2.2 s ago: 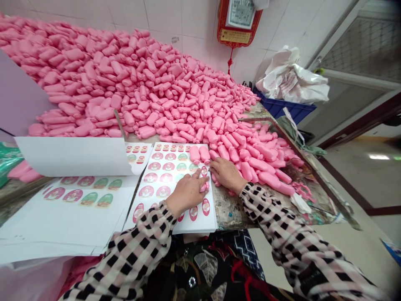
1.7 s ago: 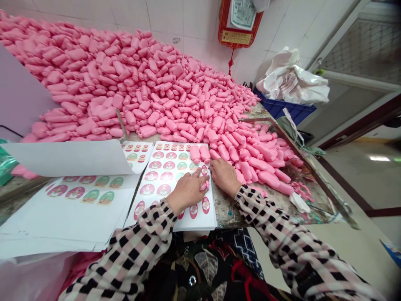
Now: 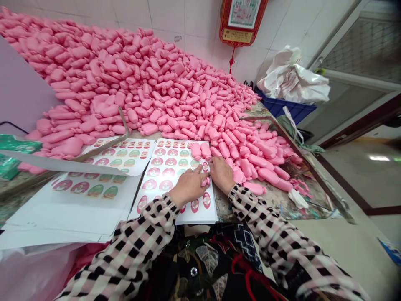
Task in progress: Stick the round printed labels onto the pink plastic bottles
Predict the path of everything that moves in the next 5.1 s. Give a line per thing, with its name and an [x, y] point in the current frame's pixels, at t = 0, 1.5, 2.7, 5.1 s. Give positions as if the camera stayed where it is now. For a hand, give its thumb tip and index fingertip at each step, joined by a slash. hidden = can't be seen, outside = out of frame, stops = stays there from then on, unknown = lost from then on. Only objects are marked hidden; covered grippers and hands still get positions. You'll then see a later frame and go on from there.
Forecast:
pink plastic bottle: [204, 181] [204, 182] [191, 190] hidden
pink plastic bottle: [238, 174] [238, 174] [238, 174] [235, 182]
oval pink printed label: [206, 166] [205, 166] [194, 188] hidden
left hand: [208, 185]/[208, 178] [210, 185]/[213, 174] [183, 167]/[203, 173] [110, 242]/[113, 234]
right hand: [210, 162]/[211, 162] [210, 162]/[212, 164] [200, 184]/[205, 187] [235, 191]/[242, 181]

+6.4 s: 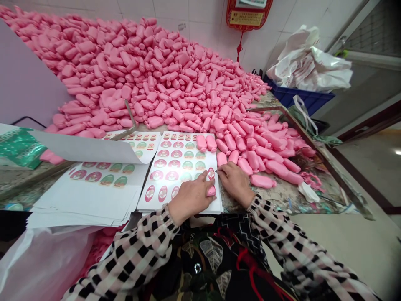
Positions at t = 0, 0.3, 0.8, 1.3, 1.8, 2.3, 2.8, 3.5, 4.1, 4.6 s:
pink plastic bottle: [211, 191] [211, 191] [210, 192] [210, 193] [210, 193] [210, 194] [210, 194] [193, 187] [195, 189] [197, 191]
oval pink printed label: [211, 173] [211, 173] [211, 173] [211, 173] [211, 173] [211, 173] [211, 173] [201, 181] [197, 186] [200, 186]
left hand: [216, 197]/[215, 182] [216, 197]/[216, 183] [216, 197]/[216, 182] [216, 198]/[217, 184] [216, 199]/[217, 184] [213, 204]/[220, 184] [214, 203]/[220, 184] [186, 166]/[203, 176] [189, 167]/[207, 172] [211, 195]/[209, 182]
right hand: [220, 171]/[219, 172] [219, 173]/[218, 173] [220, 171]/[219, 172] [220, 173]/[219, 174] [217, 170]/[218, 172] [214, 170]/[218, 172] [214, 170]/[217, 173] [208, 177]/[212, 179] [203, 181]/[207, 185] [211, 183]/[212, 184]

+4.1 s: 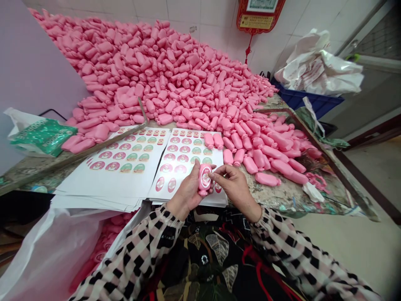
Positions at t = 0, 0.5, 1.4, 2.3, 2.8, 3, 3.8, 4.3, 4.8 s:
pink plastic bottle: [204, 180] [206, 182] [202, 203] [200, 199] [202, 204] [202, 206] [206, 183] [164, 189] hidden
oval pink printed label: [206, 178] [209, 179] [203, 197] [202, 194] [205, 198] [205, 200] [208, 183] [162, 188] hidden
small thin metal blade: hidden hidden [214, 185] [217, 188] [215, 188] [213, 188] hidden hidden [223, 168]
left hand: [199, 160]/[215, 166] [219, 186]/[217, 175] [214, 199]/[212, 196] [209, 199]/[208, 196] [212, 209]/[208, 198] [212, 214]/[209, 198] [198, 183]/[203, 183] [175, 187]/[171, 177] [127, 216]/[124, 202]
right hand: [212, 173]/[215, 177] [219, 175]/[219, 177] [207, 188]/[205, 185] [215, 191]/[212, 192] [210, 193]/[211, 188] [208, 195]/[206, 189] [216, 185]/[216, 182] [209, 196]/[207, 191] [226, 167]/[229, 164]

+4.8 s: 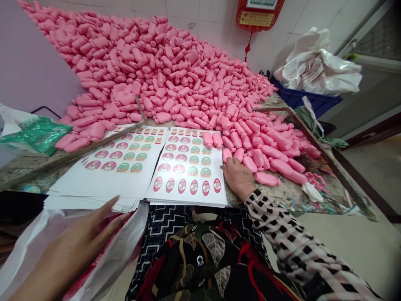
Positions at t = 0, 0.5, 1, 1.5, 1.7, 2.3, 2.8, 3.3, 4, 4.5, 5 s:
pink plastic bottle: [227, 156] [215, 209] [216, 198] [219, 209] [219, 209] [219, 211] [220, 211] [220, 212] [220, 212] [219, 213] [206, 198]
oval pink printed label: [217, 186] [217, 186] [217, 186] [217, 186] [217, 186] [217, 186] [217, 186] [217, 186] [218, 185] [221, 180] [211, 193]
small thin metal blade: [222, 167] [222, 173] [223, 180] [223, 181] [223, 182] [222, 181] [223, 181] [222, 179] hidden hidden hidden
left hand: [123, 217]/[120, 204] [223, 223]/[224, 193] [217, 200]/[222, 188] [216, 213]/[221, 195] [216, 212]/[221, 195] [217, 212]/[222, 196] [218, 211]/[223, 196] [217, 216]/[223, 195] [217, 214]/[226, 194] [217, 215]/[225, 196] [199, 176]/[214, 188]
right hand: [225, 167]/[227, 164] [225, 205]/[227, 202] [227, 181]/[226, 182] [226, 181]/[225, 182] [226, 183]/[225, 184] [226, 181]/[225, 183] [225, 182]/[223, 184] [224, 180]/[223, 181] [221, 183]/[225, 185] [225, 177]/[230, 179] [219, 189]/[223, 191]

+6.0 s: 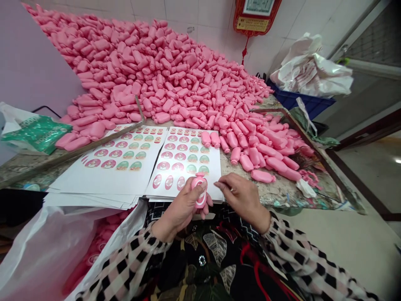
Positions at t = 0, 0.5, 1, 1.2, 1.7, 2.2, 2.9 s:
pink plastic bottle: [199, 192] [97, 215] hidden hidden hidden hidden hidden
pink plastic bottle: [206, 140] [206, 140] [203, 143] [199, 193] [197, 204] [201, 210] [202, 211]
oval pink printed label: [200, 194] [95, 212] hidden hidden hidden hidden hidden
left hand: [206, 182]/[206, 183] [118, 210]/[110, 200] [104, 217]/[105, 197] [176, 212]/[173, 182] [200, 207]/[203, 204] [197, 211]/[209, 194] [199, 212]/[211, 194]
right hand: [219, 184]/[219, 186] [215, 149]/[215, 146] [207, 148]/[210, 145] [206, 185]/[207, 184] [217, 182]/[215, 182] [213, 180]/[213, 181] [213, 185]/[211, 187]

